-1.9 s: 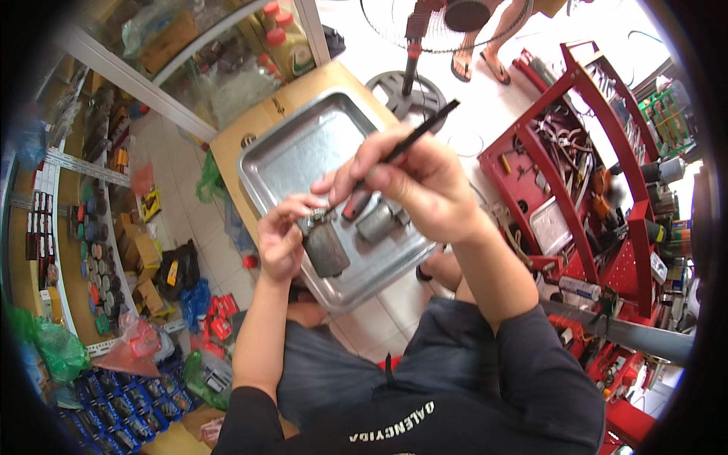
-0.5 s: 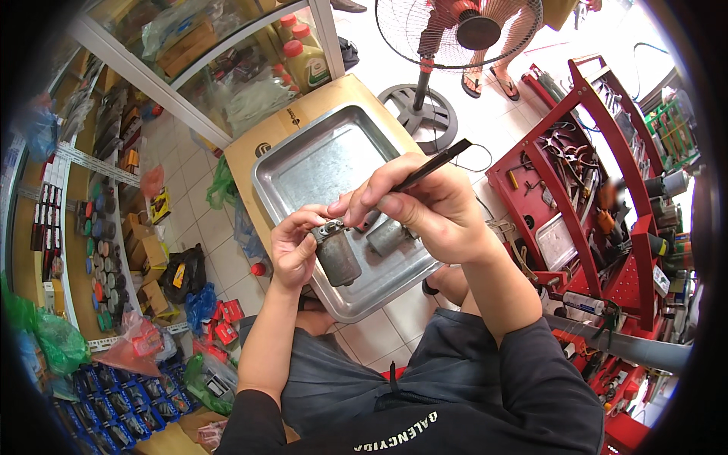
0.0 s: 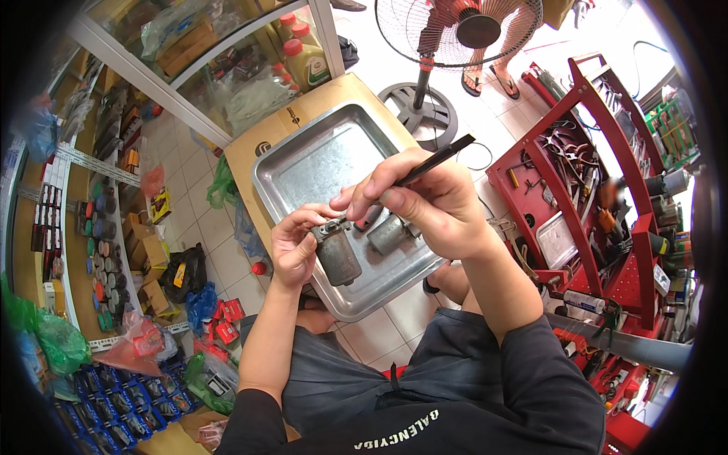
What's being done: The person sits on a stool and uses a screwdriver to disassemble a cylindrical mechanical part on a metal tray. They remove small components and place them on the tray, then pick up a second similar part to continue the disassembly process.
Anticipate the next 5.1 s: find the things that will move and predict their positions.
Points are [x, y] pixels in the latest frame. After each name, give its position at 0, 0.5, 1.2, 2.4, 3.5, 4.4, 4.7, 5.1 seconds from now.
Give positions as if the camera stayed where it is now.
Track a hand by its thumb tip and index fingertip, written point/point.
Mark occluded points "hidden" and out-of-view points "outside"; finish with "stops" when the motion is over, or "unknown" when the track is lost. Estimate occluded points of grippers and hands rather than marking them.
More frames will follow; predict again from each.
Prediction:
dark grey cylindrical starter motor: [337, 255] [340, 257] [344, 258] [345, 259] [258, 218] [317, 250] [322, 262] [334, 266]
long black screwdriver shaft: [412, 175] [388, 182] [380, 164] [404, 185] [392, 168] [388, 165] [383, 160] [357, 214]
left hand: [313, 239]/[323, 223] [319, 242]/[329, 228] [322, 240]/[332, 225] [322, 240]/[333, 224] [228, 208]/[235, 190] [295, 247]/[301, 227] [298, 259]/[307, 241] [317, 256]/[321, 239]
right hand: [384, 196]/[368, 192] [366, 214]/[344, 171] [367, 191]/[359, 172] [367, 220]/[359, 215] [417, 180]/[406, 172] [409, 180]/[408, 171] [380, 192]/[381, 188] [354, 252]/[343, 238]

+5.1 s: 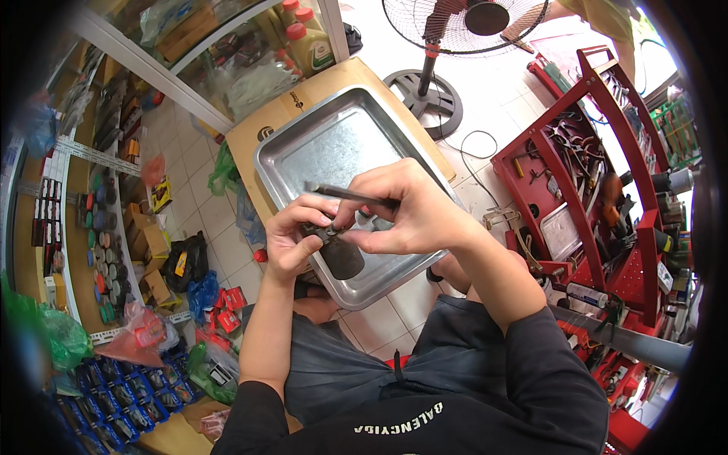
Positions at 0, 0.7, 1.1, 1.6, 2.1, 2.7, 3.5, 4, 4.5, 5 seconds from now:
long black screwdriver shaft: [364, 198] [327, 226] [325, 226] [323, 234] [326, 242] [332, 254] [336, 260] [335, 260] [349, 270] [402, 178]
left hand: [322, 243]/[325, 225] [333, 239]/[334, 220] [333, 239]/[335, 220] [334, 238]/[336, 220] [330, 230]/[338, 215] [326, 232]/[337, 216] [326, 234]/[338, 218] [328, 235]/[339, 218] [320, 236]/[334, 219] [318, 230]/[333, 214]
right hand: [360, 237]/[349, 223] [350, 235]/[345, 219] [350, 233]/[347, 217] [347, 236]/[348, 219] [351, 231]/[343, 215] [347, 235]/[343, 217] [336, 232]/[343, 220] [338, 237]/[342, 218] [340, 237]/[340, 224] [369, 169]/[367, 154]

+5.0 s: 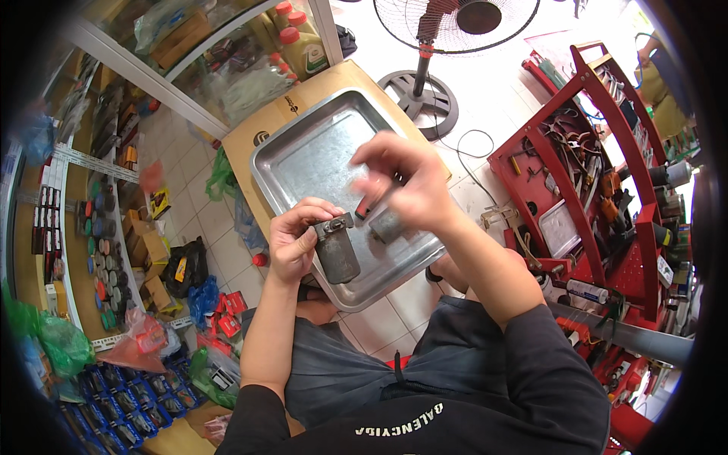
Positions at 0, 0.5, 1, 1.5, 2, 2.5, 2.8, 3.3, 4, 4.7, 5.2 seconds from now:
dark grey cylindrical starter motor: [336, 250] [331, 241] [332, 241] [337, 242] [338, 240] [338, 239] [341, 241] [343, 244] [342, 242] [333, 227] [263, 190]
long black screwdriver shaft: [396, 180] [385, 141] [388, 147] [390, 157] [384, 144] [392, 150] [387, 150] [404, 166] [395, 175] [393, 181] [409, 139]
left hand: [314, 233]/[329, 217] [306, 217]/[320, 206] [306, 218]/[321, 205] [314, 219]/[325, 206] [316, 217]/[328, 206] [317, 215]/[330, 205] [321, 216]/[332, 205] [326, 218]/[337, 209] [324, 218]/[332, 208] [304, 201]/[314, 190] [247, 191]/[251, 170]
right hand: [362, 171]/[361, 156] [366, 161]/[350, 162] [363, 170]/[348, 171] [353, 187]/[351, 177] [354, 174]/[343, 139] [355, 180]/[343, 140] [363, 184]/[343, 129] [378, 189]/[374, 192] [363, 198]/[355, 198] [354, 192]/[336, 186] [388, 139]/[368, 130]

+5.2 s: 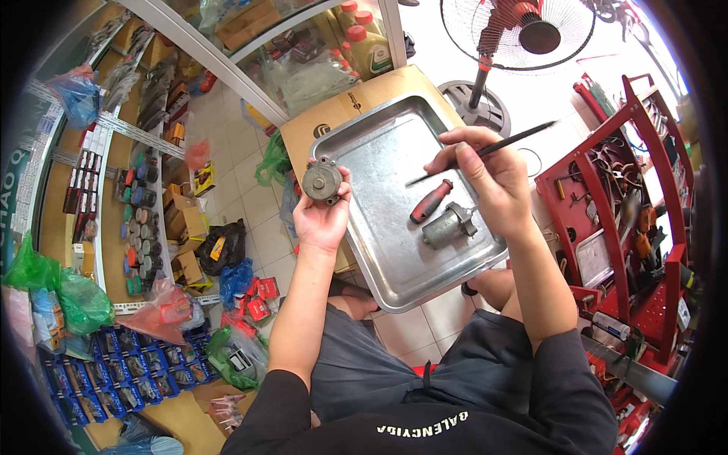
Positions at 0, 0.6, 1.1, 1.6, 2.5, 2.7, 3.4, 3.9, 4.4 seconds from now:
dark grey cylindrical starter motor: [322, 182] [329, 182] [373, 190] [372, 206] [391, 187] [404, 191] [369, 147] [365, 138] [364, 138]
long black screwdriver shaft: [480, 152] [443, 185] [421, 204] [420, 207] [457, 158] [455, 162] [435, 142] [450, 128] [444, 128]
left hand: [306, 180]/[312, 160] [302, 178]/[310, 159] [362, 225]/[339, 153] [386, 244]/[363, 177] [395, 224]/[371, 171] [407, 231]/[387, 176] [383, 154]/[367, 132] [376, 143]/[359, 122] [374, 143]/[356, 120]
right hand: [461, 149]/[442, 138] [412, 176]/[411, 175] [402, 210]/[382, 194] [406, 213]/[379, 189] [412, 198]/[410, 159] [418, 200]/[416, 159] [426, 176]/[426, 136] [440, 158]/[444, 127] [439, 158]/[444, 131]

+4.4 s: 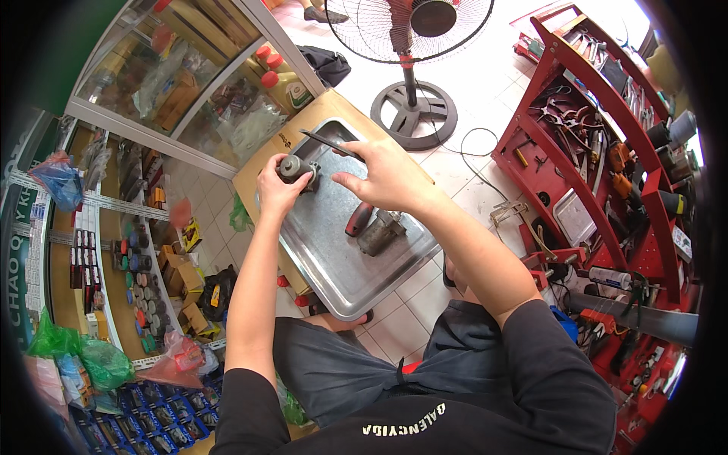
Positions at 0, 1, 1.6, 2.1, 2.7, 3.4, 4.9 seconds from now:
long black screwdriver shaft: [339, 149] [340, 148] [378, 139] [392, 122] [407, 137] [410, 127] [414, 127]
red and black screwdriver handle: [359, 218] [359, 218] [359, 218] [364, 212] [351, 179] [351, 165] [363, 164]
left hand: [307, 173]/[287, 158] [303, 177]/[286, 149] [300, 204]/[290, 188] [354, 222]/[347, 209] [357, 189]/[345, 184] [355, 158]/[344, 166] [365, 168]/[353, 168]
right hand: [339, 178]/[343, 150] [338, 177]/[343, 148] [372, 114]/[357, 136] [400, 99]/[387, 112] [414, 98]/[409, 114] [420, 92]/[413, 103] [425, 91]/[415, 99]

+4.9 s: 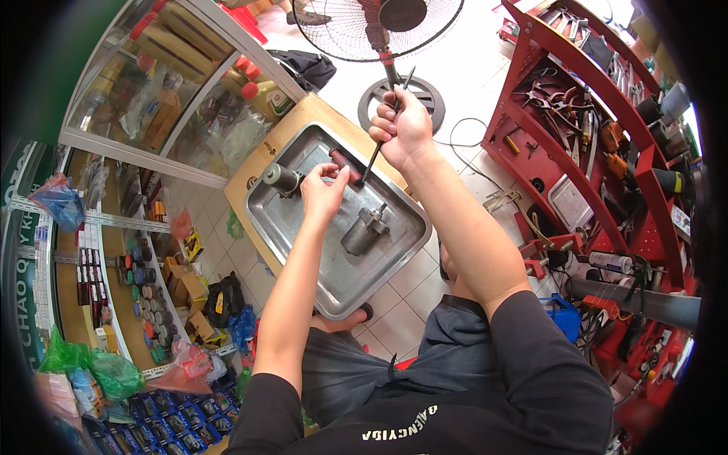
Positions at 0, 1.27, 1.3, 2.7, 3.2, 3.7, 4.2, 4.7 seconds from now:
silver-grey cylindrical starter motor: [364, 232] [304, 242] [304, 244] [273, 239] stops
long black screwdriver shaft: [388, 125] [364, 175] [366, 178] [309, 265] stops
left hand: [347, 170]/[336, 170] [293, 240]/[324, 216] [292, 242]/[324, 218] [254, 231]/[279, 212] stops
right hand: [397, 88]/[386, 97] [351, 140]/[338, 155] [351, 141]/[338, 158] [318, 270]/[305, 264] stops

